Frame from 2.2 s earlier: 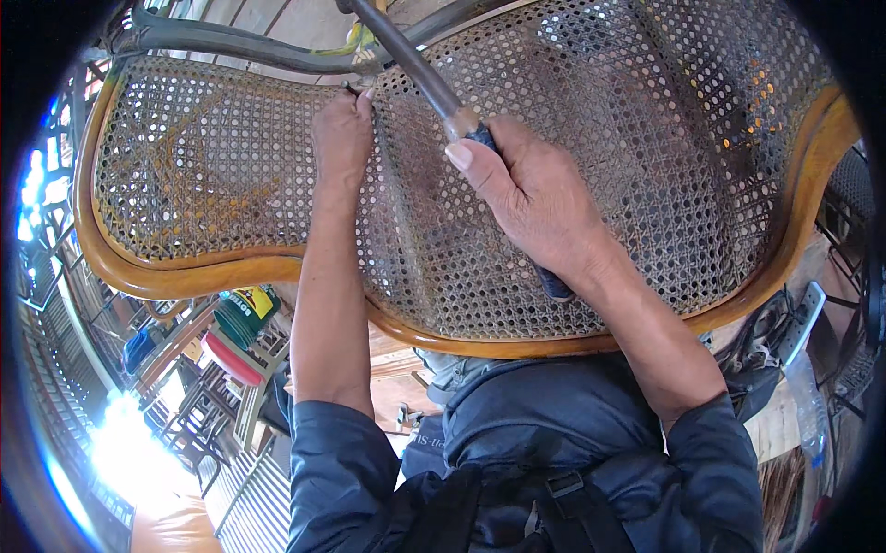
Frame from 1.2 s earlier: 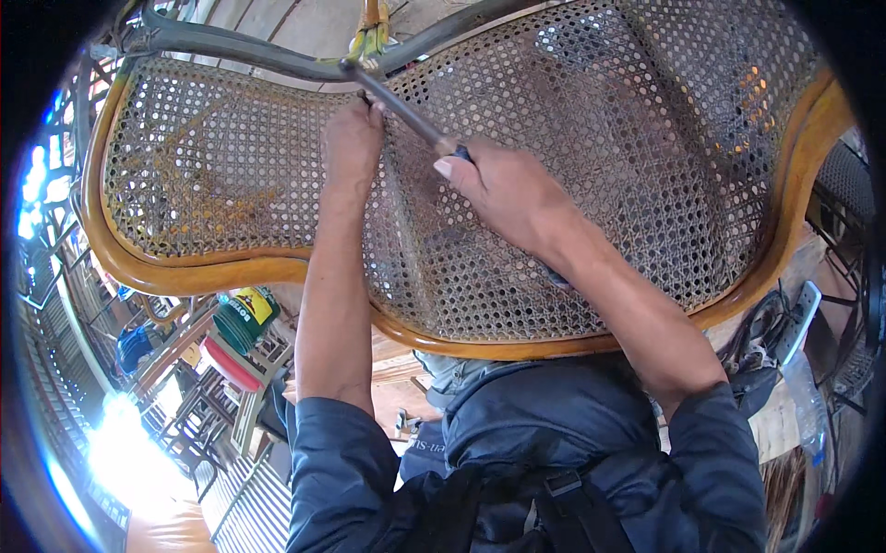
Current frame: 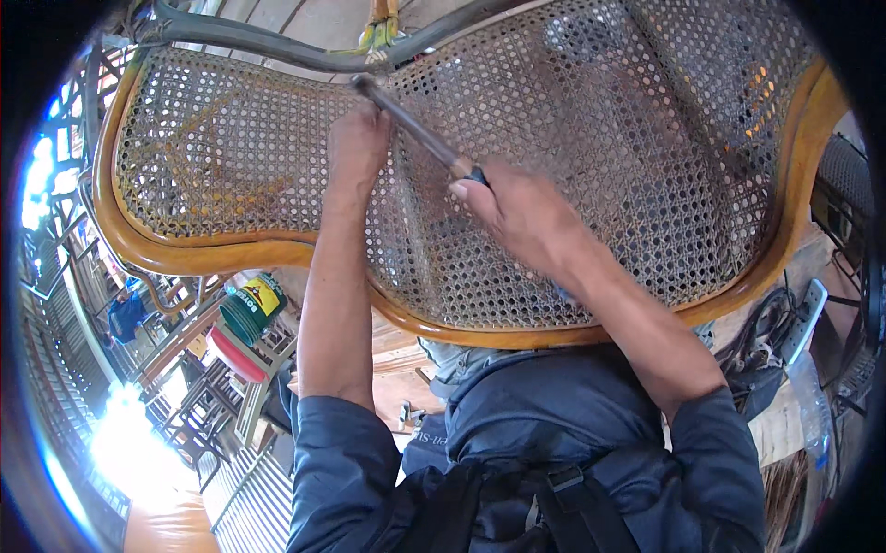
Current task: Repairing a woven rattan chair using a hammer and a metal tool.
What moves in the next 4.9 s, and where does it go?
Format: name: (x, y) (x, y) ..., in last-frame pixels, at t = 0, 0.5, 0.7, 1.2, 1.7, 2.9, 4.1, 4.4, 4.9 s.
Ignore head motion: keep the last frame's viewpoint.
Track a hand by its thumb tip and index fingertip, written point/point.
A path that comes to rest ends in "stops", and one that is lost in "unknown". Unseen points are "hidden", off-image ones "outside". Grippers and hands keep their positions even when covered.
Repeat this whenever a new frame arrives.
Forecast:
claw hammer with dark grip: (448, 156) (472, 160) (462, 158) (488, 149) (478, 163) (450, 173) (519, 138) (483, 133) (439, 163)
thin metal punch: (368, 105) (369, 111) (373, 112) (360, 128) (372, 124) (380, 120) (368, 131) stops
left hand: (392, 107)/(376, 120) (386, 114)/(374, 127) (387, 118)/(374, 129) (382, 125)/(371, 141) (389, 125)/(374, 141) (395, 127)/(382, 140) (386, 130)/(379, 136) (389, 131)/(383, 141) (390, 133)/(384, 146)
right hand: (457, 191)/(487, 194) (492, 207)/(518, 213) (478, 207)/(504, 213) (504, 194)/(521, 200) (495, 208)/(520, 216) (468, 217)/(493, 216) (522, 175)/(526, 185) (491, 192)/(504, 189) (465, 204)/(494, 206)

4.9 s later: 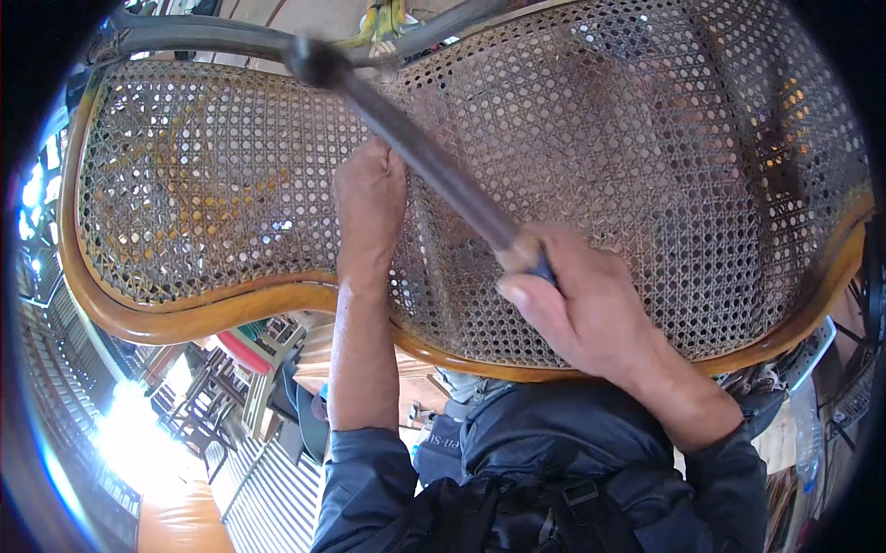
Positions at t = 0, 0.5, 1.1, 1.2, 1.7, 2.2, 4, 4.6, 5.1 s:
claw hammer with dark grip: (471, 203) (543, 184) (498, 194) (477, 202) (512, 171) (512, 188) (490, 209) (567, 226) (556, 228)
thin metal punch: (378, 135) (373, 132) (385, 133) (386, 131) (386, 131) (384, 130) (390, 141) (384, 152) (382, 148)
left hand: (403, 143)/(395, 157) (393, 136)/(388, 139) (402, 139)/(392, 148) (402, 138)/(393, 149) (404, 136)/(393, 151) (402, 137)/(394, 144) (408, 149)/(393, 164) stops
right hand: (505, 264)/(533, 254) (559, 239)/(572, 239) (521, 285)/(547, 264) (506, 279)/(532, 259) (523, 227)/(554, 229) (532, 257)/(554, 245) (510, 274)/(539, 265) (576, 287)/(588, 279) (564, 287)/(581, 281)

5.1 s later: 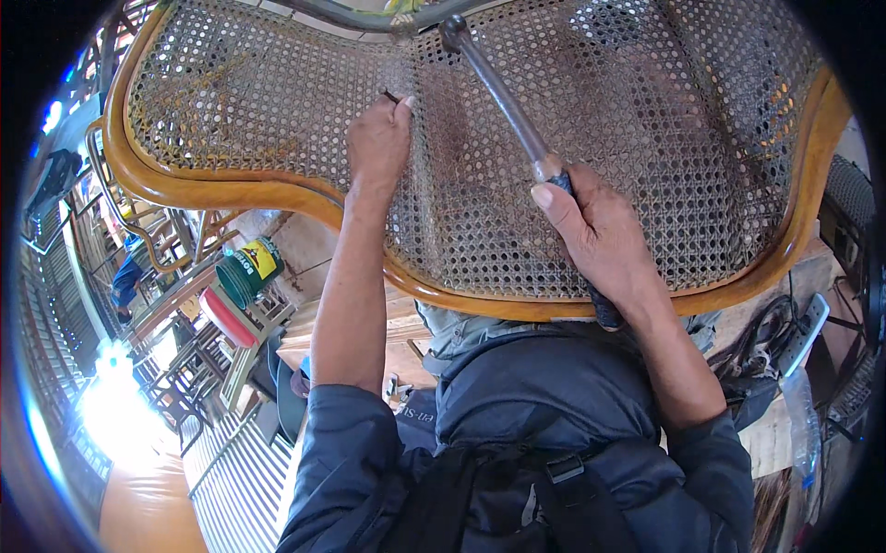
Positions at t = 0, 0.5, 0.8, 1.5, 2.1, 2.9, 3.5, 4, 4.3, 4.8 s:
claw hammer with dark grip: (532, 144) (482, 171) (471, 157) (524, 150) (478, 151) (517, 161) (475, 150) (532, 163) (512, 165) (492, 173)
thin metal punch: (392, 98) (391, 97) (391, 96) (391, 94) (407, 96) (394, 101) (400, 99) (391, 109) (395, 110) (405, 115)
left hand: (409, 101)/(398, 110) (414, 104)/(401, 113) (420, 105)/(406, 116) (409, 96)/(397, 108) (421, 101)/(403, 113) (413, 106)/(397, 117) (416, 108)/(401, 120) (411, 114)/(401, 124) (413, 114)/(400, 124) (423, 118)/(403, 129)
right hand: (537, 188)/(558, 203) (493, 205)/(518, 201) (486, 203)/(511, 195) (530, 187)/(551, 187) (491, 206)/(517, 202) (524, 211)/(547, 216) (494, 199)/(518, 202) (535, 202)/(557, 208) (521, 213)/(552, 220) (497, 210)/(527, 206)

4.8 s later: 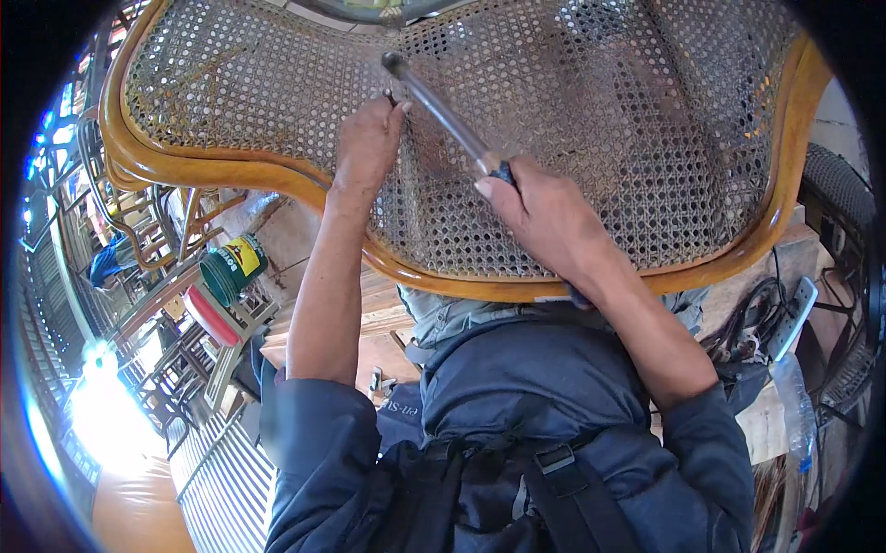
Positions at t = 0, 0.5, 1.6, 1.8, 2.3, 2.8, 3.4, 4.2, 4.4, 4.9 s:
claw hammer with dark grip: (476, 151) (540, 126) (505, 147) (492, 145) (588, 138) (530, 180) (483, 159) (483, 171) (496, 148) (531, 170)
thin metal punch: (392, 101) (372, 108) (387, 106) (382, 106) (370, 118) (379, 219) (413, 235) (347, 166) (370, 107) (391, 109)
left hand: (409, 104)/(389, 115) (386, 104)/(385, 126) (402, 110)/(392, 113) (396, 110)/(390, 120) (386, 118)/(382, 121) (402, 198)/(404, 194) (437, 215)/(429, 206) (377, 148)/(387, 149) (384, 108)/(387, 108) (408, 110)/(400, 114)
right hand: (481, 186)/(511, 185) (541, 172)/(548, 182) (510, 199)/(536, 206) (499, 214)/(524, 210) (587, 177)/(581, 186) (549, 207)/(560, 205) (480, 209)/(497, 184) (495, 197)/(512, 185) (489, 192)/(513, 181) (523, 211)/(542, 204)

